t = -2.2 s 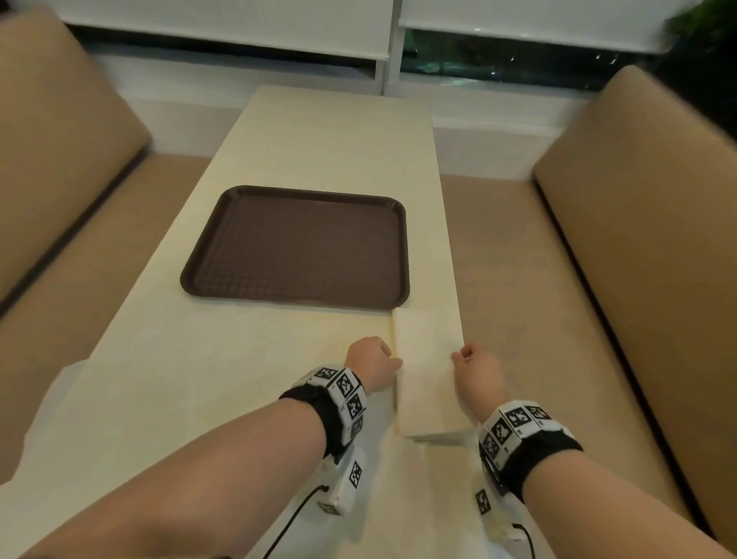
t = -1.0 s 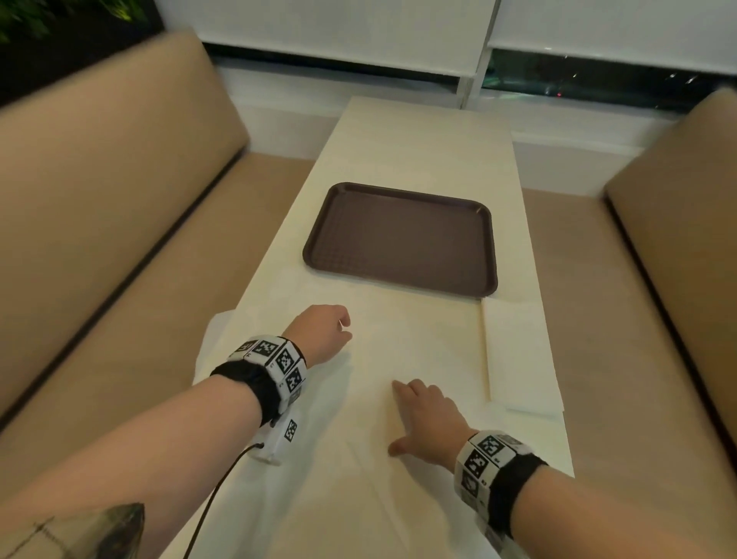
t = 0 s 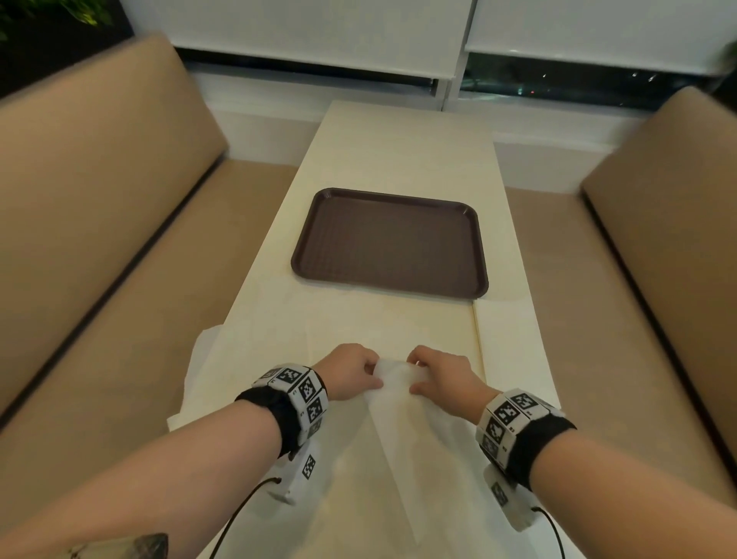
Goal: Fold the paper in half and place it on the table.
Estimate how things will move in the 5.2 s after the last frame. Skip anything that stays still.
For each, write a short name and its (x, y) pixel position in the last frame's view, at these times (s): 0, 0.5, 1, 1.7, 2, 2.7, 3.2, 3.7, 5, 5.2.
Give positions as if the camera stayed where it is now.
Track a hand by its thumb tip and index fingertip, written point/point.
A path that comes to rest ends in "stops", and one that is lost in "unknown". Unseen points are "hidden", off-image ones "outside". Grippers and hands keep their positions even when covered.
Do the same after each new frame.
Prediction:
white paper napkin: (424, 436) (425, 427) (382, 387) (455, 342) (459, 330) (515, 339) (572, 336) (533, 352) (518, 357) (518, 357)
left hand: (380, 381)/(371, 382) (370, 384)/(372, 351) (397, 319)/(401, 302) (447, 275)/(460, 270) (457, 266)/(462, 265) (516, 253)/(521, 268) (538, 287)/(524, 234) (511, 337)/(501, 315) (464, 314)/(458, 305) (417, 303)/(414, 296)
right hand: (410, 383)/(410, 365) (440, 368)/(434, 360) (373, 359)/(390, 330) (457, 299)/(460, 289) (470, 288)/(465, 296) (516, 300)/(520, 275) (590, 295)/(580, 302) (556, 324)/(552, 326) (535, 335)/(532, 313) (494, 392)/(484, 379)

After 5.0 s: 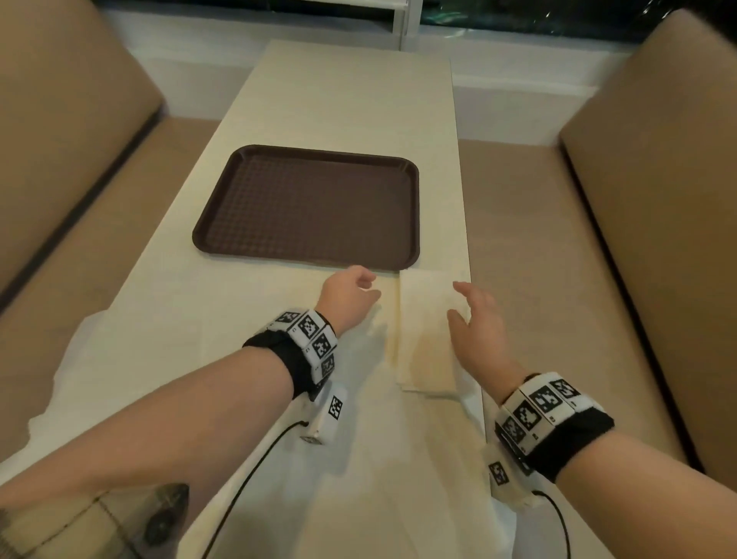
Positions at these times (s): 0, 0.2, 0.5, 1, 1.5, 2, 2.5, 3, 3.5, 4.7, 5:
white paper napkin: hidden hidden (371, 494) (333, 502) (301, 302) (314, 261) (340, 288) (337, 299) (429, 326) (431, 338) (431, 338)
left hand: (377, 289)/(374, 279) (315, 280)/(314, 271) (272, 322)/(275, 310) (280, 350)/(278, 345) (221, 261)/(238, 259) (243, 259)/(206, 175) (260, 233)/(275, 238) (281, 215)/(310, 216) (428, 227)/(449, 210) (372, 285)/(365, 277) (243, 310)/(244, 302)
right hand: (454, 311)/(454, 286) (397, 380)/(388, 364) (340, 463)/(338, 415) (327, 445)/(331, 439) (349, 258)/(351, 244) (399, 247)/(434, 200) (395, 278)/(412, 250) (401, 339)/(402, 364) (466, 301)/(462, 318) (459, 304)/(470, 282) (335, 389)/(334, 366)

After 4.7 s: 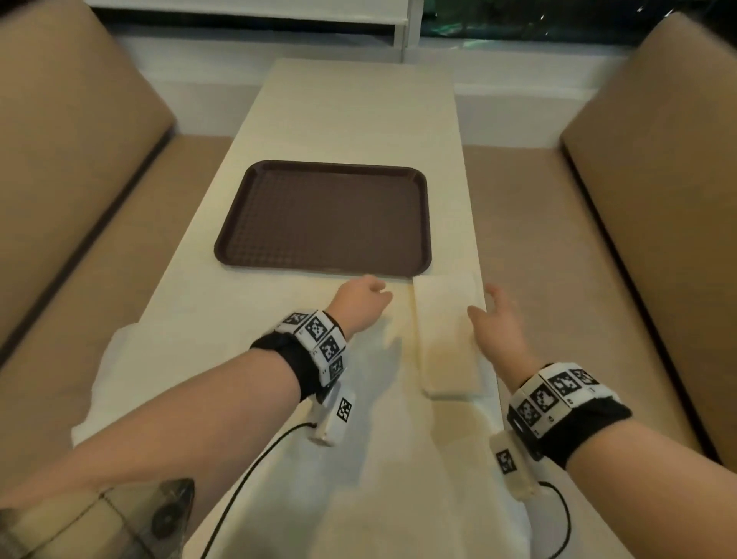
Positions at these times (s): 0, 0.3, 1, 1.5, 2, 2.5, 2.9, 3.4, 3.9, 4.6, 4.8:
white paper napkin: hidden (375, 467) (312, 431) (289, 364) (353, 358) (382, 299) (376, 318) (361, 289) (439, 314) (455, 336) (453, 337)
left hand: (389, 292)/(382, 284) (270, 319)/(269, 312) (262, 387)/(261, 356) (283, 312)/(290, 307) (365, 302)/(385, 292) (397, 270)/(398, 253) (390, 257)/(365, 195) (354, 226)/(334, 199) (424, 253)/(404, 222) (431, 311)/(415, 262) (434, 313)/(417, 266)
right hand: (473, 307)/(483, 286) (359, 392)/(355, 370) (328, 386)/(332, 380) (380, 325)/(369, 328) (391, 278)/(403, 278) (439, 251)/(433, 241) (441, 232)/(437, 251) (394, 366)/(401, 377) (466, 306)/(462, 308) (476, 330)/(482, 321) (474, 338)/(482, 329)

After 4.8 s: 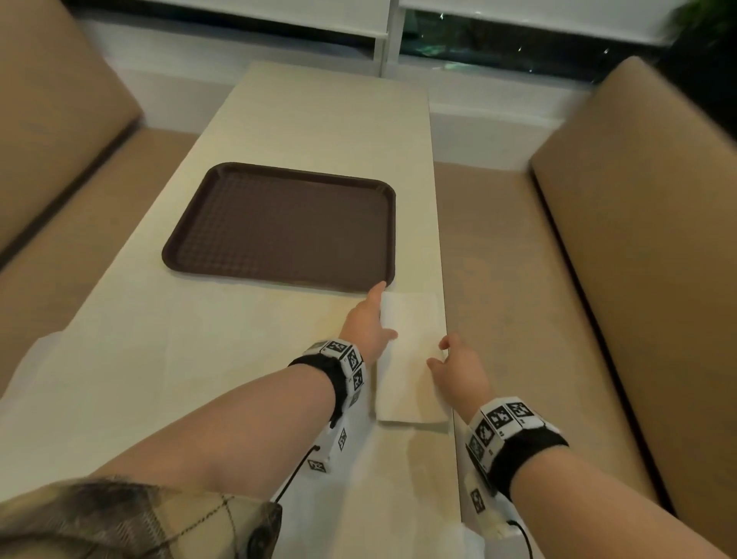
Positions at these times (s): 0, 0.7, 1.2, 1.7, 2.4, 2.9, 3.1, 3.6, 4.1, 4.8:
white paper napkin: (411, 357) (388, 395) stops
white paper napkin: hidden (314, 523) (296, 522) (278, 407) (343, 304) (321, 307) (324, 304) (314, 296) (282, 340) (351, 332)
left hand: (394, 331)/(380, 281) (193, 345)/(195, 326) (201, 377)/(208, 361) (208, 309)/(220, 310) (278, 328)/(278, 280) (258, 286)/(263, 270) (259, 288)/(262, 276) (255, 272)/(243, 276) (281, 277)/(280, 280) (345, 240)/(360, 211)
right hand: (433, 358)/(441, 349) (291, 464)/(304, 423) (291, 468)/(305, 450) (337, 322)/(331, 323) (406, 287)/(389, 269) (410, 269)/(421, 264) (403, 278)/(408, 261) (402, 272)/(404, 278) (297, 312)/(308, 295) (391, 301)/(393, 324)

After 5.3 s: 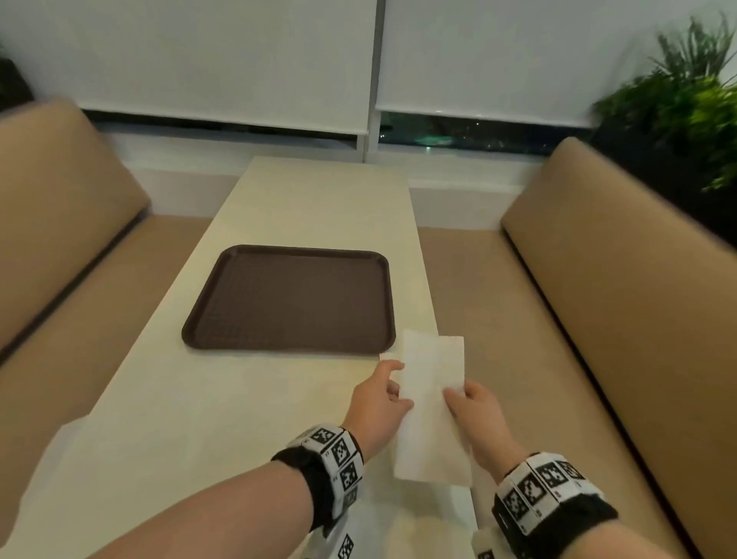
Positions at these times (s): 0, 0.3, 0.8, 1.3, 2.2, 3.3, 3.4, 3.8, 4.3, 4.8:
white paper napkin: (432, 406) (424, 407) (421, 409) (405, 437) stops
white paper napkin: hidden hidden hidden hidden outside (348, 421) (357, 416) (335, 404) (321, 402) (333, 406)
left hand: (410, 399)/(407, 368) (401, 400)/(404, 393) (406, 395)/(382, 377) (383, 379)/(366, 364) (198, 425)/(202, 413) (296, 395)/(301, 336) (308, 377)/(312, 315) (331, 371)/(341, 356) (309, 337)/(305, 338) (347, 336)/(344, 338)
right hand: (447, 393)/(441, 391) (434, 396)/(444, 379) (435, 394)/(450, 384) (439, 384)/(451, 371) outside/(280, 541) (399, 413)/(393, 394) (405, 406)/(401, 381) (327, 392)/(340, 357) (366, 405)/(366, 415) (362, 401)/(365, 370)

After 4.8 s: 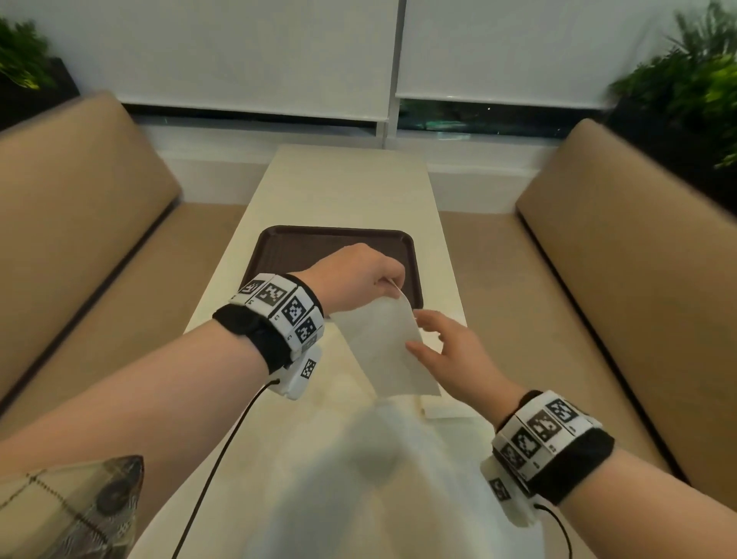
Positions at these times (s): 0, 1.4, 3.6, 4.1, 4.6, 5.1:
white paper napkin: (386, 343) (447, 367) stops
white paper napkin: hidden hidden hidden (373, 526) (373, 526) (368, 450)
left hand: (397, 286)/(393, 289) (431, 352)/(408, 335) (401, 305)/(401, 325) (337, 376)/(332, 370) (307, 386)/(303, 376) (322, 402)/(315, 402)
right hand: (409, 341)/(409, 319) (466, 351)/(475, 345) (483, 339)/(475, 348) (386, 475)/(406, 448) (332, 490)/(355, 451) (362, 405)/(366, 409)

